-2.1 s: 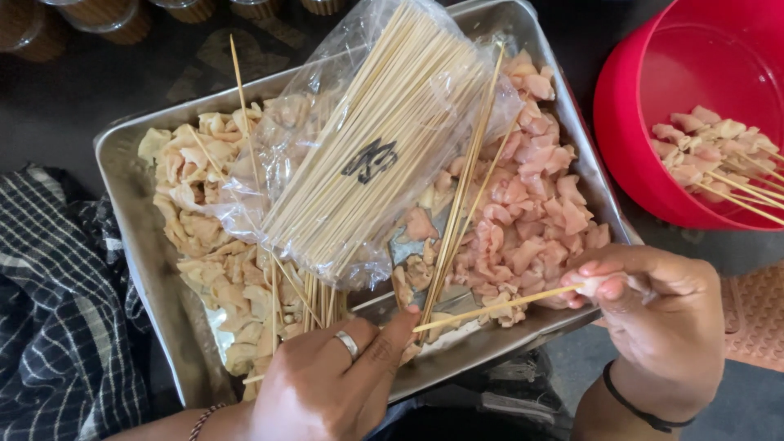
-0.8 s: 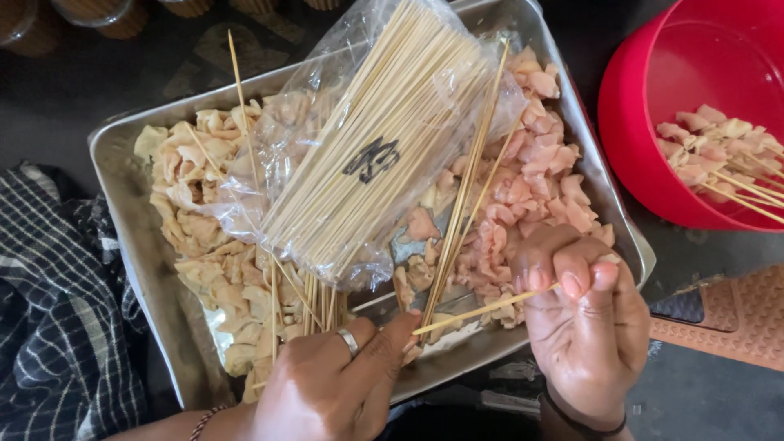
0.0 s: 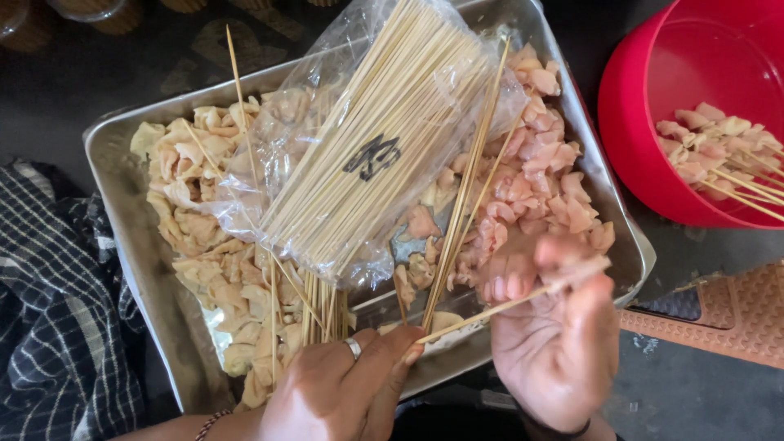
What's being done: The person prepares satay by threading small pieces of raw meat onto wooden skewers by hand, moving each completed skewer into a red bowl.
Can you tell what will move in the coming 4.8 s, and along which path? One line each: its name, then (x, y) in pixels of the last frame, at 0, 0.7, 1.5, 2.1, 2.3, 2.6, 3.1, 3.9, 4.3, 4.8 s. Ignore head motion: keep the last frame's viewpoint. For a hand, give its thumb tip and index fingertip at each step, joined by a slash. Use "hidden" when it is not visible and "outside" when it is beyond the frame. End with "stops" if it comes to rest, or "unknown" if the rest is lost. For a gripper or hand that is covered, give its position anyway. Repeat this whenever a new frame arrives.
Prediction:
wooden skewer: (435, 336) (439, 338) (436, 301) (428, 307) (431, 305) (435, 309) (438, 325) (435, 328) (428, 323) (429, 327)
pink raw meat piece: (578, 273) (509, 313) (487, 272) (494, 274) (495, 276) (499, 281) (505, 301) (504, 305) (497, 298) (498, 302)
pale chicken skin strip: hidden hidden hidden hidden hidden hidden (564, 256) (627, 274) (612, 226) (623, 255)
left hand: (397, 359)/(407, 325) (405, 362)/(407, 335) (396, 326)/(393, 304) (403, 329)/(399, 314) (404, 329)/(400, 313) (407, 329)/(401, 317) (408, 340)/(406, 334) stops
right hand: (622, 287)/(553, 273) (546, 298)/(505, 327) (444, 330)/(443, 301) (534, 294)/(526, 273) (503, 294)/(500, 275) (478, 291)/(470, 265) (566, 268)/(564, 241) (625, 267)/(614, 251) (614, 237)/(618, 203) (625, 266)/(616, 262)

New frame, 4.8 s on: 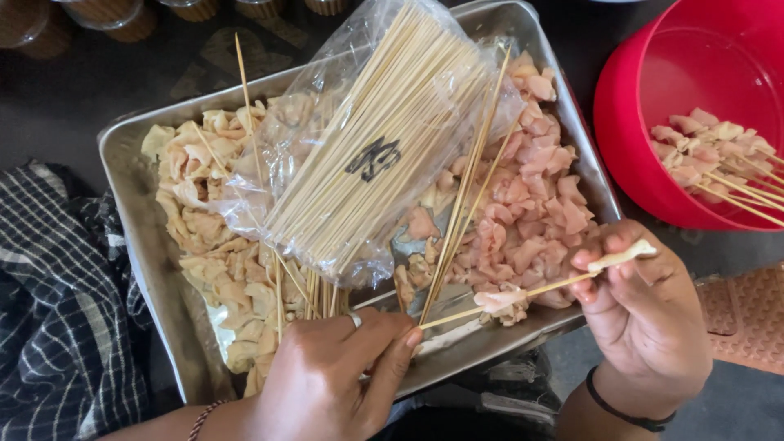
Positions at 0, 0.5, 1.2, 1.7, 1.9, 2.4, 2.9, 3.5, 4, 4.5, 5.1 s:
wooden skewer: (431, 325) (433, 327) (440, 334) (447, 338) (449, 337) (448, 335) (452, 348) (440, 336) (436, 326) stops
pink raw meat piece: (499, 300) (502, 304) (506, 310) (513, 315) (513, 314) (511, 313) (520, 329) (509, 310) (503, 300) stops
pale chicken skin strip: (622, 256) (617, 262) (616, 273) (629, 278) (623, 281) (628, 286) (635, 300) (621, 278) (623, 271) (623, 262) (638, 259)
left hand: (408, 335)/(408, 334) (411, 341)/(409, 335) (415, 347)/(417, 342) (413, 353)/(420, 341) (413, 354)/(420, 340) (413, 353)/(420, 340) (423, 356)/(424, 354) (419, 344)/(421, 348) (415, 339)/(417, 339) (414, 339)/(416, 340) (416, 340)/(418, 346)
right hand: (624, 267)/(615, 263) (624, 279)/(610, 263) (615, 286)/(609, 276) (621, 286)/(615, 268) (613, 290)/(607, 267) (621, 291)/(612, 274) (637, 311)/(607, 309) (635, 310)/(607, 274) (638, 276)/(629, 255) (638, 276)/(639, 265) (637, 275)/(657, 256)

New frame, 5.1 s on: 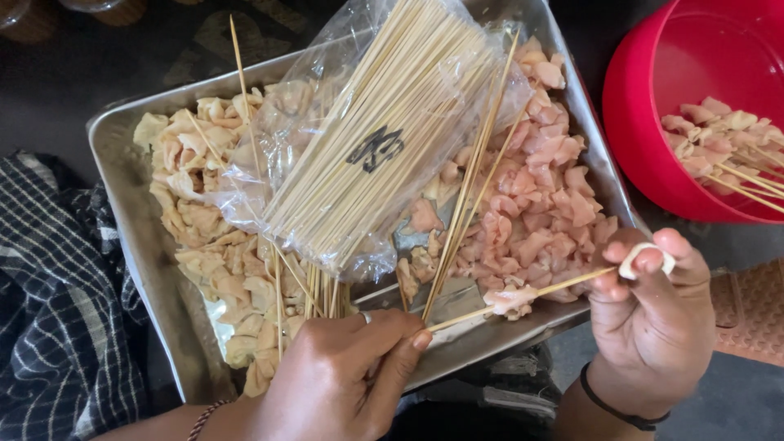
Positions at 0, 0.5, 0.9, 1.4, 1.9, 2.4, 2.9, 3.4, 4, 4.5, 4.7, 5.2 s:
wooden skewer: (441, 325) (441, 324) (442, 324) (440, 324) (439, 330) (442, 336) (445, 339) (439, 336) (430, 328) (415, 310) (416, 309) (422, 323)
pink raw meat piece: (510, 298) (508, 297) (507, 297) (507, 299) (509, 305) (514, 314) (519, 322) (516, 316) (502, 304) (480, 269) (479, 269) (493, 288)
pale chicken skin strip: (644, 255) (637, 265) (613, 244) (622, 255) (626, 284) (623, 292) (627, 310) (612, 306) (579, 291) (544, 237) (538, 239) (560, 260)
left hand: (417, 337)/(419, 343) (417, 336)/(418, 342) (417, 336)/(417, 341) (416, 337)/(416, 339) (417, 345)/(420, 342) (419, 351)/(423, 343) (416, 356)/(423, 347) (412, 351)/(419, 343) (406, 347)/(409, 333) (399, 332)/(402, 310) (398, 335)/(401, 309) (404, 340)/(407, 327)
right hand: (644, 272)/(665, 252) (633, 281)/(649, 254) (654, 258)/(622, 230) (634, 271)/(633, 251) (639, 285)/(627, 274) (635, 294)/(620, 282) (624, 323)/(622, 297) (629, 305)/(603, 272) (615, 293)/(590, 263) (566, 241)/(569, 213) (558, 239)/(553, 219) (578, 247)/(562, 244)

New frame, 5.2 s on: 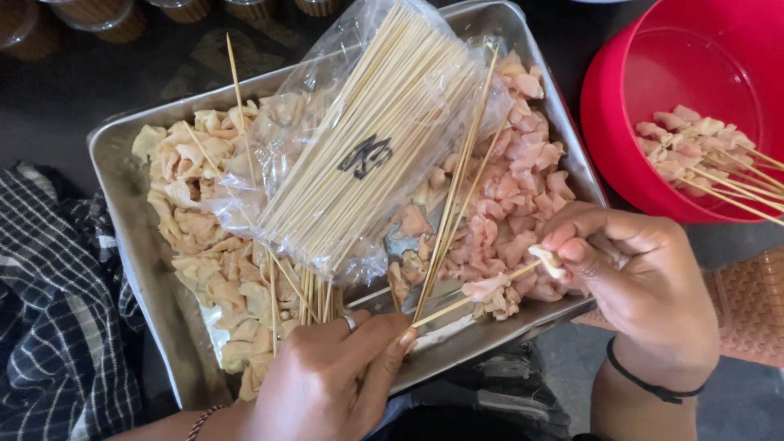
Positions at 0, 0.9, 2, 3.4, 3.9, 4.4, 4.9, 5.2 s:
wooden skewer: (416, 323) (412, 313) (399, 293) (405, 297) (413, 303) (414, 303) (416, 307) (451, 346)
pink raw meat piece: (484, 288) (479, 278) (468, 258) (472, 268) (478, 278) (478, 279) (477, 280) (532, 307)
pale chicken skin strip: (546, 260) (526, 262) (496, 244) (502, 251) (506, 263) (507, 264) (506, 263) (567, 287)
pink raw meat piece: hidden hidden hidden (563, 236) (579, 225) (570, 232) (561, 230) (613, 239)
left hand: (400, 340)/(403, 328) (386, 336)/(397, 307) (389, 311)/(394, 285) (394, 315)/(394, 295) (391, 323)/(398, 300) (385, 323)/(397, 299) (392, 329)/(400, 303) (430, 369)/(438, 339)
right hand: (562, 246)/(547, 244) (547, 263)/(537, 246) (497, 287)/(503, 268) (572, 253)/(549, 232) (592, 238)/(569, 222) (576, 245)/(552, 235) (598, 245)/(549, 226) (638, 258)/(588, 246)

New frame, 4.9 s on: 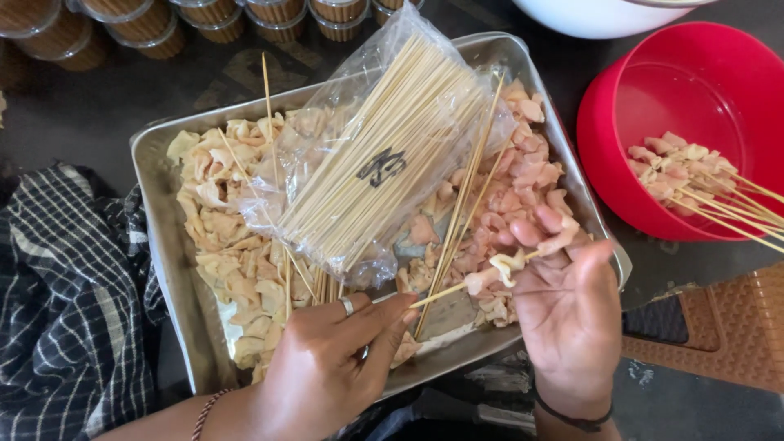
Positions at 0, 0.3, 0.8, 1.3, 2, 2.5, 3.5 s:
wooden skewer: (424, 303) (455, 336) (524, 393) (588, 423) (623, 414) (649, 437) (538, 381)
pink raw meat piece: (480, 281) (529, 303) (610, 356) (672, 395) (710, 380) (653, 348) (564, 299)
pale chicken skin strip: (507, 266) (561, 285) (652, 341) (715, 380) (747, 360) (783, 374) (580, 269)
pink raw meat piece: (557, 238) (603, 246) (703, 302) (763, 351) outside outside (590, 232)
left hand: (401, 322)/(409, 298) (435, 357)/(443, 328) (507, 411)/(511, 383) (575, 438)/(575, 410) (613, 429)/(617, 405) (629, 437)/(629, 418) (548, 403)/(554, 387)
right hand: (591, 252)/(547, 233) (626, 263)/(582, 252) (777, 353)/(732, 294) outside outside/(758, 292) outside/(746, 386) (582, 351)/(544, 343)

